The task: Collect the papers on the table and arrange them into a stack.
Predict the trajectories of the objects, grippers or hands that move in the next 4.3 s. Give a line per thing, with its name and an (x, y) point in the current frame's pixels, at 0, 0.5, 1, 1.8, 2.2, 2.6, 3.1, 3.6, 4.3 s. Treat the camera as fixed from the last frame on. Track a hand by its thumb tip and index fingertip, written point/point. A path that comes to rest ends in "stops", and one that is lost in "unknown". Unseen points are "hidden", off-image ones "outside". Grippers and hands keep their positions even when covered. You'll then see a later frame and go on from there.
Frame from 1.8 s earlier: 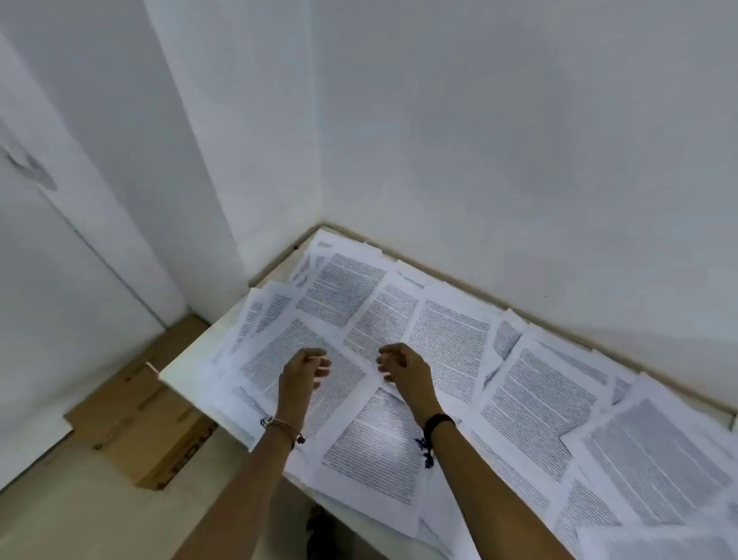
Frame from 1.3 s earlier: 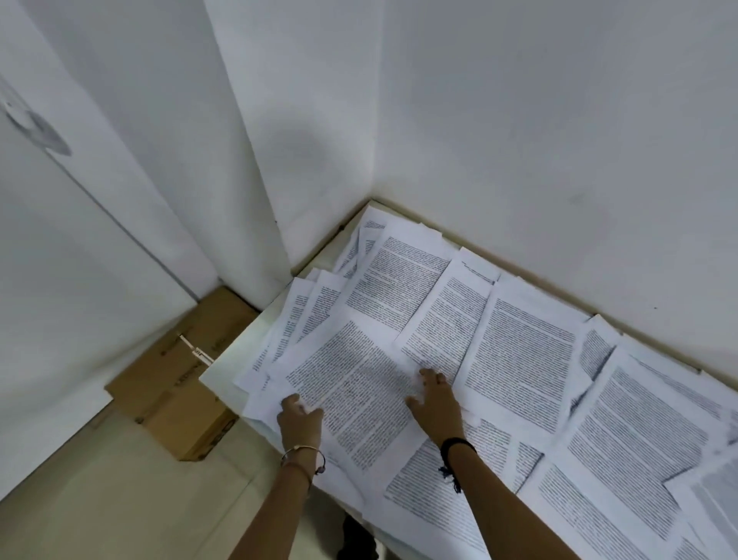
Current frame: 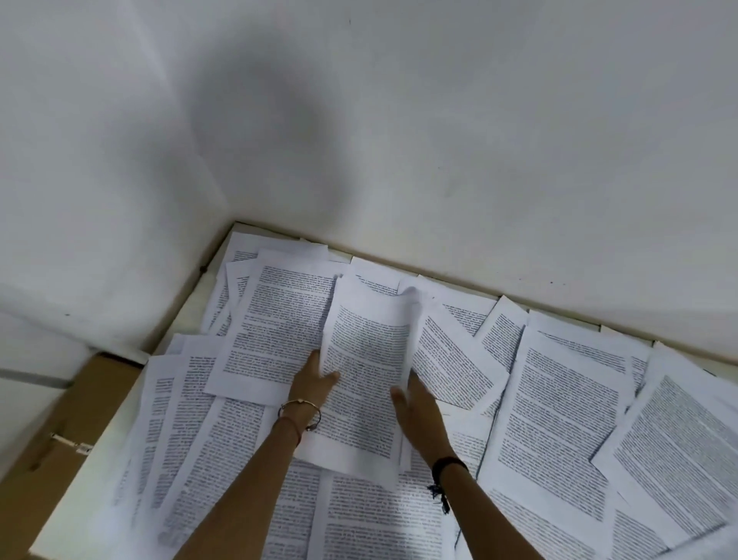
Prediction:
stack of printed papers: (363, 375) (286, 356) (276, 378) (340, 515) (304, 541) (272, 517) (311, 453) (285, 455) (249, 490)
left hand: (341, 372)/(327, 350) (238, 360)/(236, 351) (231, 368)/(232, 365) (280, 499)/(282, 479) (283, 494)/(271, 485) (229, 517)/(224, 477) (284, 465)/(285, 449) (257, 457)/(248, 451) (211, 463)/(188, 439)
right hand: (390, 386)/(396, 366) (327, 377)/(347, 348) (320, 367)/(324, 357) (404, 492)/(415, 484) (359, 513)/(369, 510) (319, 506)/(355, 456) (376, 433)/(371, 405) (362, 440)/(361, 411) (293, 468)/(322, 440)

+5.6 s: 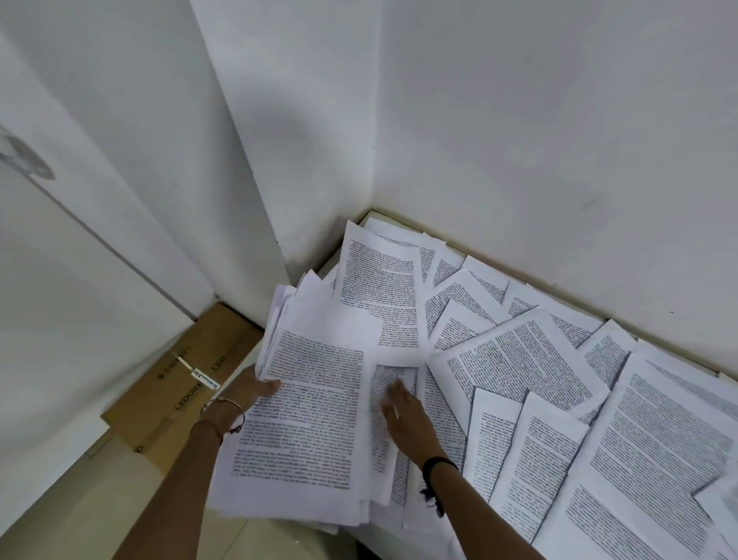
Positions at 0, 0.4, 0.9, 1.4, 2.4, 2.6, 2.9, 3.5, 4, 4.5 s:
stack of printed papers: (302, 406) (272, 411) (314, 417) (358, 424) (286, 424) (302, 429) (336, 444) (331, 367) (409, 413) (400, 417)
loose bunch of printed papers: (381, 291) (350, 295) (373, 298) (399, 301) (372, 294) (404, 301) (460, 324) (531, 379) (531, 356) (531, 356)
left hand: (278, 388)/(277, 374) (246, 389)/(239, 393) unknown
right hand: (381, 395)/(389, 381) (377, 400)/(383, 391) (397, 426)/(388, 425) (416, 420)/(422, 392) (406, 369)/(420, 353) (411, 342)/(422, 344) (466, 355)/(472, 361) (561, 404)/(575, 403) (464, 396)/(462, 402) (453, 406)/(473, 393)

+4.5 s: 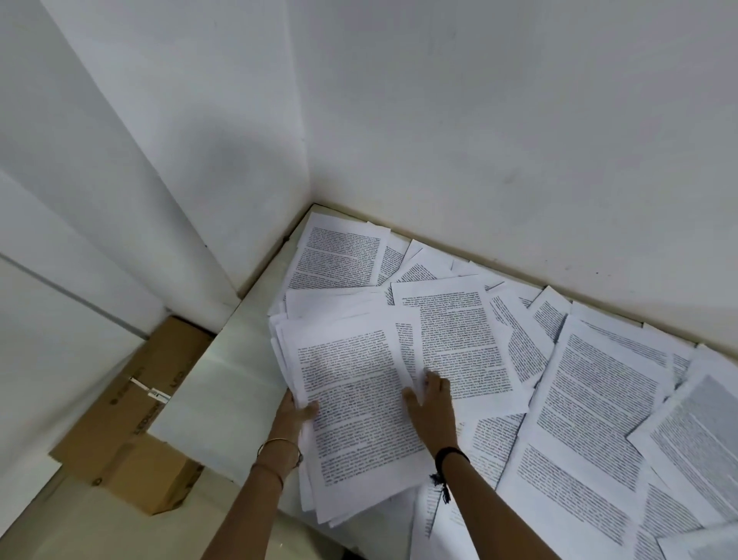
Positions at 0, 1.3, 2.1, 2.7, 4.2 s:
stack of printed papers: (355, 406) (349, 389) (351, 358) (393, 371) (392, 355)
left hand: (318, 407)/(306, 385) (316, 358)/(289, 352) (351, 395)/(325, 385) (297, 363)/(290, 364) (362, 405)/(354, 396)
right hand: (405, 388)/(425, 373) (405, 358)/(400, 364) (417, 377)/(410, 371) (455, 396)/(463, 395) (395, 403)/(410, 390)

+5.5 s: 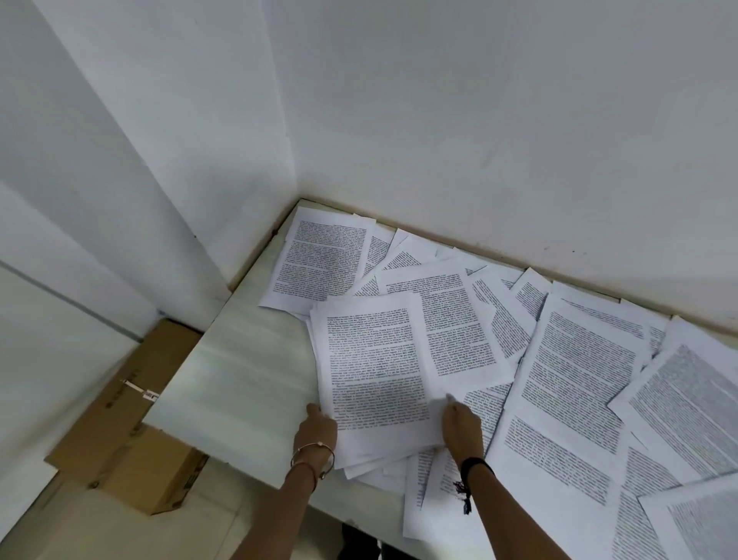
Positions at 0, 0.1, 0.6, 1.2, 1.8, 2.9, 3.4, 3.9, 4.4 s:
stack of printed papers: (375, 375) (374, 375) (386, 357) (402, 382) (396, 381) (375, 436) (375, 429) (359, 360) (349, 355)
left hand: (324, 417)/(319, 414) (328, 414)/(318, 410) (382, 429)/(380, 418) (332, 375)/(328, 383) (333, 390)/(325, 377) (318, 346)/(306, 343) (319, 342)/(313, 329) (323, 350)/(317, 348) (311, 382)/(299, 362)
right hand: (450, 401)/(438, 409) (440, 397)/(428, 419) (409, 397)/(417, 387) (481, 384)/(483, 394) (461, 396)/(464, 400) (416, 336)/(410, 335) (407, 323)/(412, 321) (387, 328)/(397, 331) (398, 362)/(397, 366)

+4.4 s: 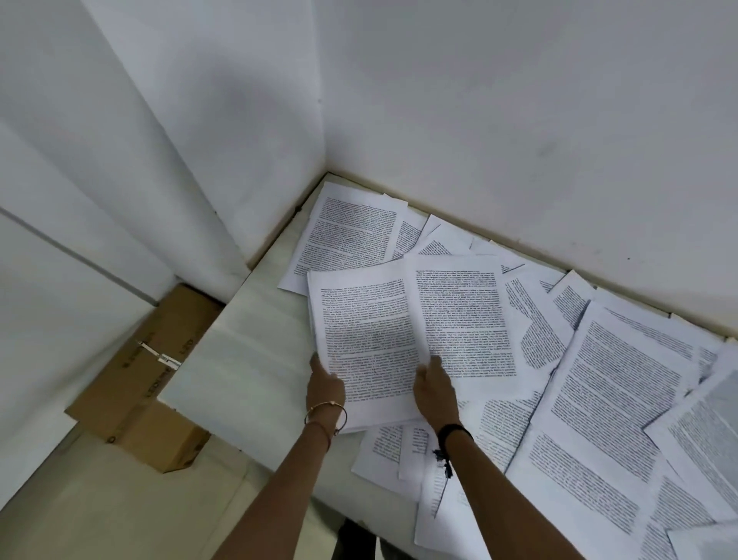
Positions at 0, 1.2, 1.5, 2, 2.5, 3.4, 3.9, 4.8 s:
stack of printed papers: (367, 343) (275, 358) stops
loose bunch of printed papers: (464, 323) (464, 323) (459, 323) (453, 319) (467, 336) (521, 353) (500, 337) (469, 306)
left hand: (329, 376)/(318, 353) (324, 357)/(327, 344) (389, 351)/(380, 334) (411, 326)/(394, 316) (412, 319)/(407, 302) (454, 307)/(450, 302) (416, 325)/(409, 328) (389, 260)/(382, 259)
right hand: (423, 364)/(421, 368) (436, 355)/(444, 342) (488, 360)/(516, 350) (469, 375)/(494, 365) (486, 380)/(488, 391) (557, 390)/(559, 386) (535, 370)/(536, 368) (511, 333)/(525, 330)

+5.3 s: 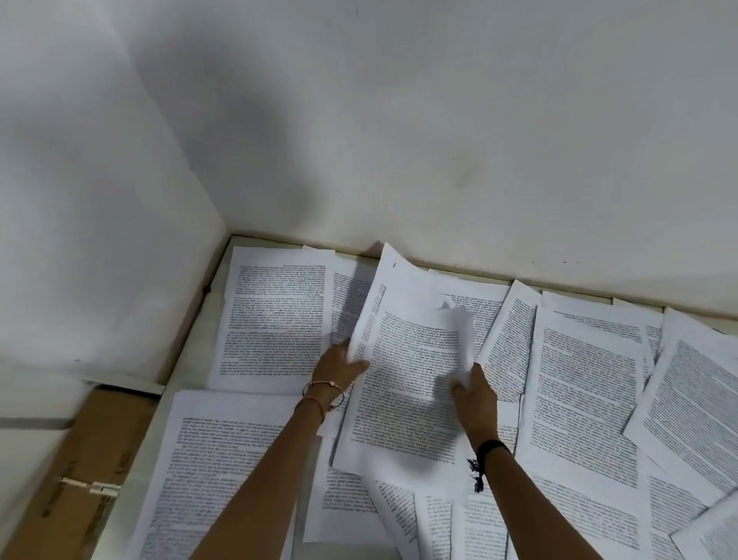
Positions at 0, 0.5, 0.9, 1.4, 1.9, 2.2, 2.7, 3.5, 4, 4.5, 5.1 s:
loose bunch of printed papers: (406, 387) (376, 373) (376, 375) (394, 376) (399, 365) (381, 381) (361, 427) (318, 358) (390, 424) (392, 418) (426, 443)
left hand: (369, 361)/(362, 345) (271, 335)/(265, 334) (297, 336)/(274, 328) (334, 329)/(327, 318) (327, 291)/(324, 279) (315, 361)/(314, 340) (345, 446)/(333, 424) (285, 393)/(274, 367) (357, 444)/(361, 442) (363, 443)/(356, 440) (386, 469)/(376, 460)
right hand: (455, 382)/(460, 373) (426, 353)/(427, 355) (429, 356)/(434, 350) (444, 360)/(444, 351) (454, 360)/(453, 361) (440, 361)/(444, 351) (411, 438)/(406, 401) (546, 372)/(485, 375) (535, 477)/(527, 487) (541, 477)/(542, 475) (554, 445)/(553, 447)

